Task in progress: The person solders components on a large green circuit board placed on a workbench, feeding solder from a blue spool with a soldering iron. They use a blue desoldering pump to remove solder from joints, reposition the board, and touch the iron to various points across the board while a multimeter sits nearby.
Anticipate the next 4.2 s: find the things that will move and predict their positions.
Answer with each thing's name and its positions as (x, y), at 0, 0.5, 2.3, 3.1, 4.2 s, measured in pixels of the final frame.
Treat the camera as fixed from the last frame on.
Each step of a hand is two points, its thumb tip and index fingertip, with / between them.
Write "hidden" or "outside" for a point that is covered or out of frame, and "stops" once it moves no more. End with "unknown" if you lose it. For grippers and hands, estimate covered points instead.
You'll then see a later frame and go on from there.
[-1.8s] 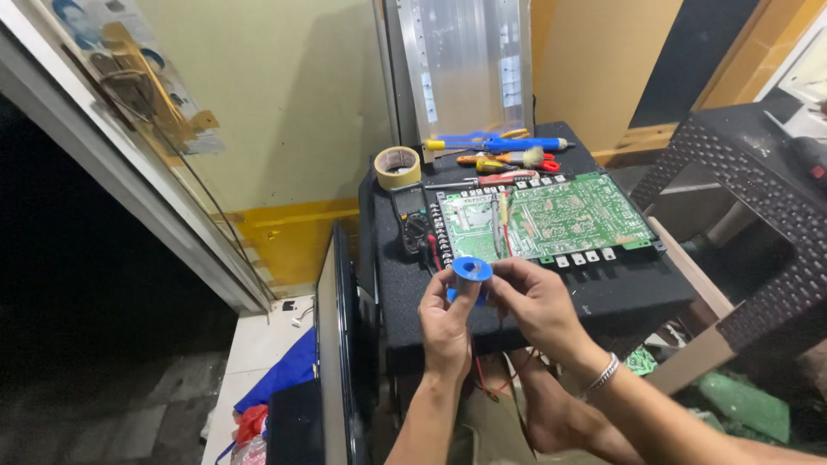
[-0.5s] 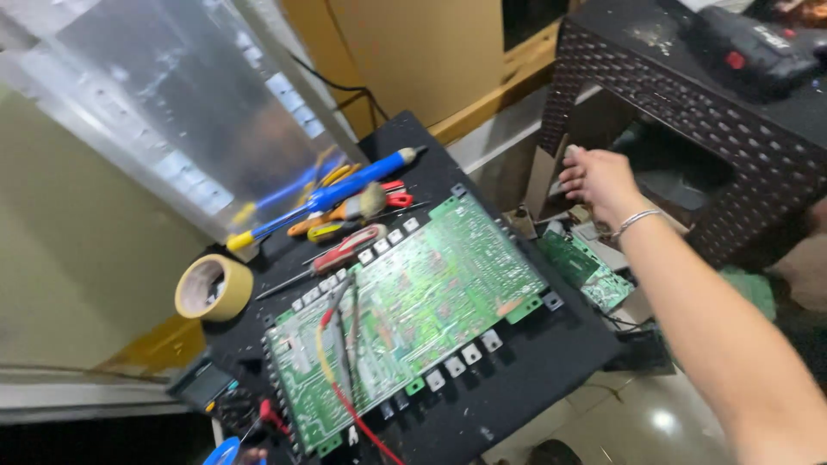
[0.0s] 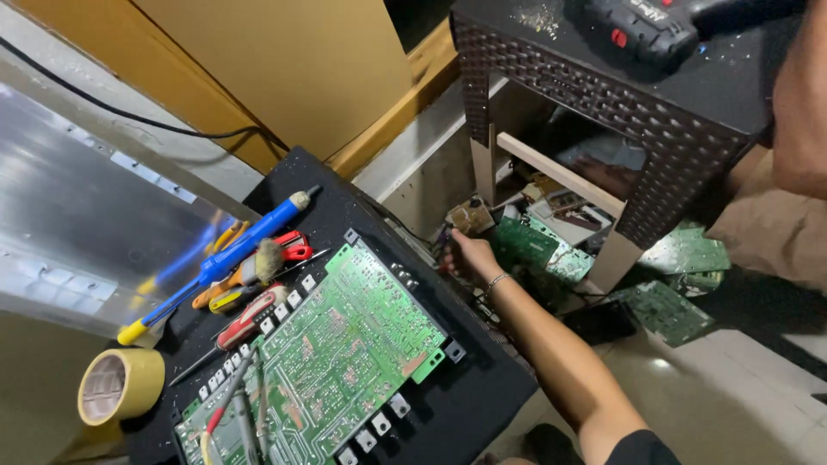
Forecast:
orange soldering iron: (443, 243) hidden hidden (421, 325) (434, 369)
black multimeter probe: (256, 407) (256, 407) (256, 407) (256, 407) (242, 462)
right hand: (457, 224)/(452, 243) (462, 244)/(453, 264) (499, 275)/(499, 245) (408, 378)/(415, 343) (409, 417)/(418, 379)

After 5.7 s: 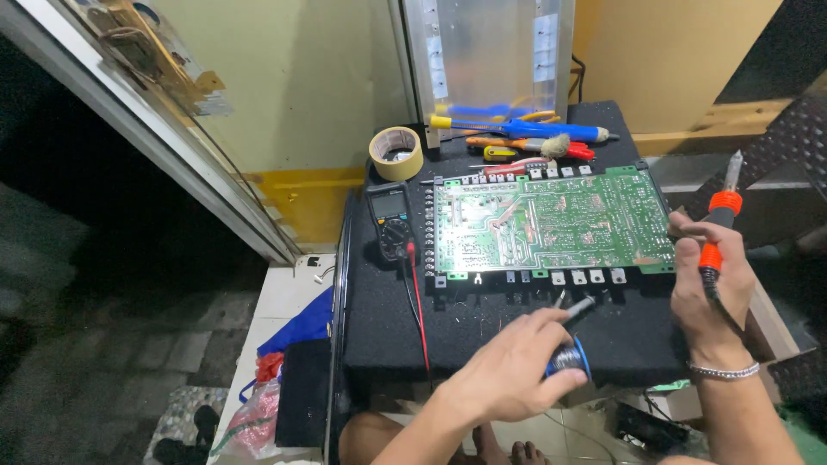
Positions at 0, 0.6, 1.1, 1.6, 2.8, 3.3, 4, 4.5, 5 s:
blue solder spool: (569, 359) (441, 271) (512, 297) (519, 310) (443, 282) (448, 279) stops
orange soldering iron: (721, 217) (757, 219) (552, 266) (556, 258) (597, 271) (595, 277) stops
left hand: (581, 384)/(566, 346) (460, 270)/(457, 258) (536, 309)/(527, 290) (538, 327)/(530, 301) (461, 276)/(441, 268) (468, 274)/(445, 267) stops
right hand: (677, 238)/(689, 232) (768, 271)/(758, 235) (540, 301)/(550, 282) (543, 296)/(557, 275) (612, 270)/(604, 262) (612, 270)/(600, 267) (601, 275)/(591, 268) (599, 278)/(588, 270) (605, 275)/(593, 266)

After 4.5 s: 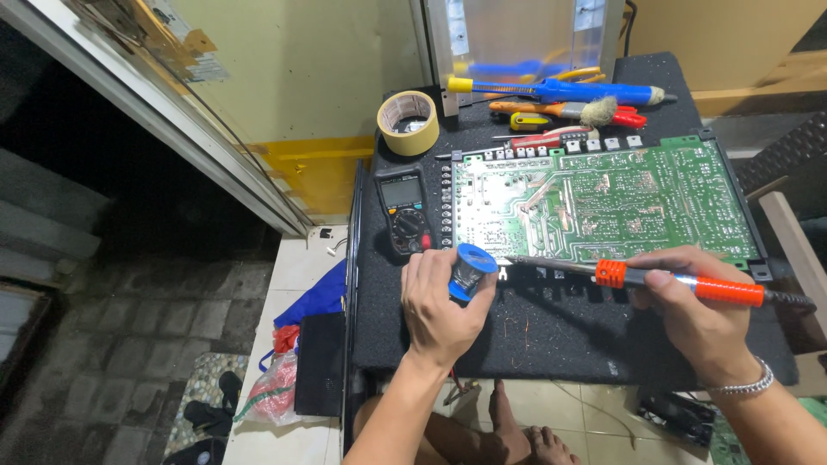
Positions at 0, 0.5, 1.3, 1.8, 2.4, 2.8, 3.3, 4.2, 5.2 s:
blue solder spool: (470, 273) (471, 271) (467, 271) (467, 271) (469, 271) (474, 271) (474, 271) (482, 272) (491, 311)
orange soldering iron: (633, 276) (639, 274) (633, 275) (629, 279) (628, 279) (635, 281) (636, 281) (634, 283) (668, 261)
left hand: (493, 270)/(465, 256) (493, 269)/(466, 255) (491, 269)/(463, 260) (490, 270)/(463, 257) (491, 269)/(465, 257) (495, 272)/(470, 256) (495, 273)/(469, 253) (502, 276)/(478, 251) (498, 331)/(479, 290)
right hand: (652, 275)/(637, 263) (660, 271)/(644, 259) (653, 271)/(639, 259) (647, 277)/(633, 264) (645, 280)/(633, 265) (654, 277)/(640, 264) (655, 280)/(642, 266) (652, 280)/(641, 266) (696, 258)/(674, 255)

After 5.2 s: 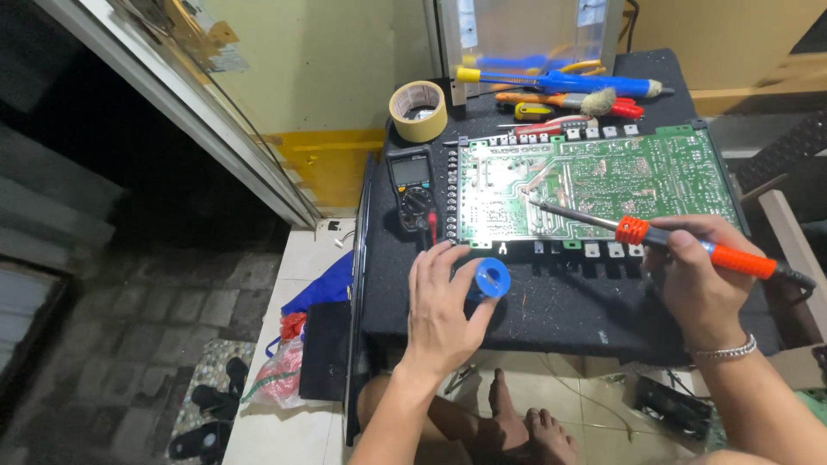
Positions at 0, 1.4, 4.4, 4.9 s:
blue solder spool: (488, 279) (433, 272) stops
orange soldering iron: (654, 236) (632, 217) hidden hidden
left hand: (494, 298)/(478, 259) (490, 251)/(477, 224) (502, 184)/(502, 193) (514, 198)/(506, 195)
right hand: (678, 232)/(660, 232) (606, 245)/(619, 212) unknown

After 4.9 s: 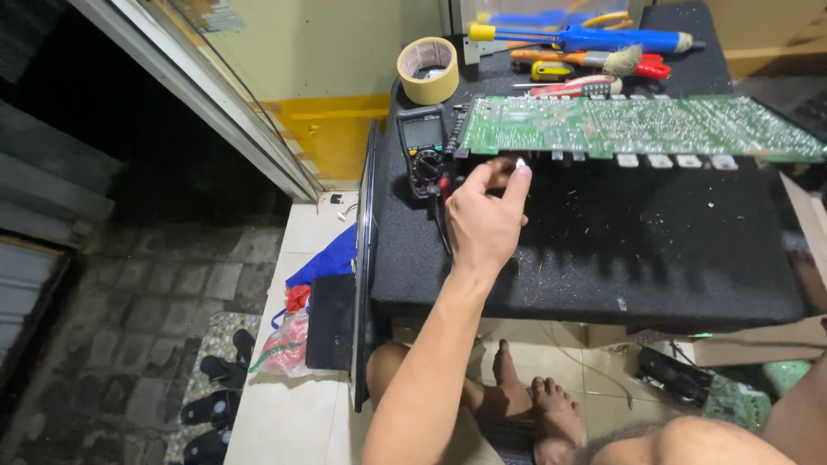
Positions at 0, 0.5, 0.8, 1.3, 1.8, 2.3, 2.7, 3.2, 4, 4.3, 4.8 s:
blue solder spool: (438, 243) (438, 243) (438, 243) (469, 234) (457, 244) (465, 239) stops
orange soldering iron: hidden hidden hidden outside (797, 151) (751, 13) outside outside outside (824, 144) (732, 179)
blue and yellow desoldering pump: (580, 37) (580, 37) (580, 37) (580, 37) (580, 37) (580, 37) (580, 40) (630, 31) (534, 157) (620, 320) (660, 315)
large green circuit board: hidden (626, 143) (627, 149) (623, 158) (613, 156) stops
left hand: (526, 166)/(517, 164) (513, 183)/(512, 190) (515, 197)/(511, 203) (497, 228)/(483, 209) (466, 257)/(456, 226) (487, 270)/(446, 225) (459, 275)/(425, 235) (460, 261)/(432, 228) (606, 176)/(597, 198) (611, 343)/(584, 327) (651, 334)/(634, 307)

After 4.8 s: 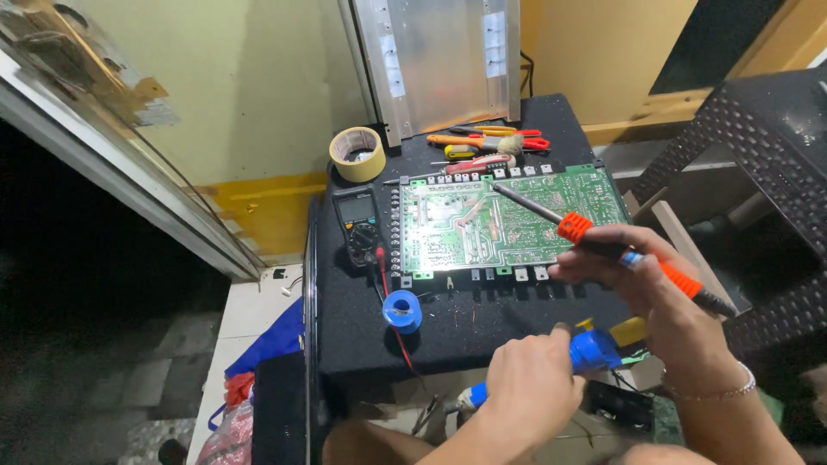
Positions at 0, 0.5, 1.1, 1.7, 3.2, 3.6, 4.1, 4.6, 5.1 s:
orange soldering iron: (601, 242) (657, 238) (635, 275) (630, 275) (630, 281) stops
blue and yellow desoldering pump: (578, 358) (414, 201) (407, 188) (403, 183) (411, 177) (420, 162) (454, 140) stops
left hand: (575, 375)/(558, 352) (431, 203)/(445, 187) (427, 170)/(430, 169) (379, 199)/(408, 153) (393, 187)/(410, 153) (398, 171)/(420, 140) (433, 139)/(460, 124) (441, 140)/(467, 127) (438, 141)/(466, 140)
right hand: (649, 254)/(597, 232) (682, 232)/(667, 235) (651, 274)/(641, 268) (641, 276)/(632, 269) (644, 277)/(635, 276) stops

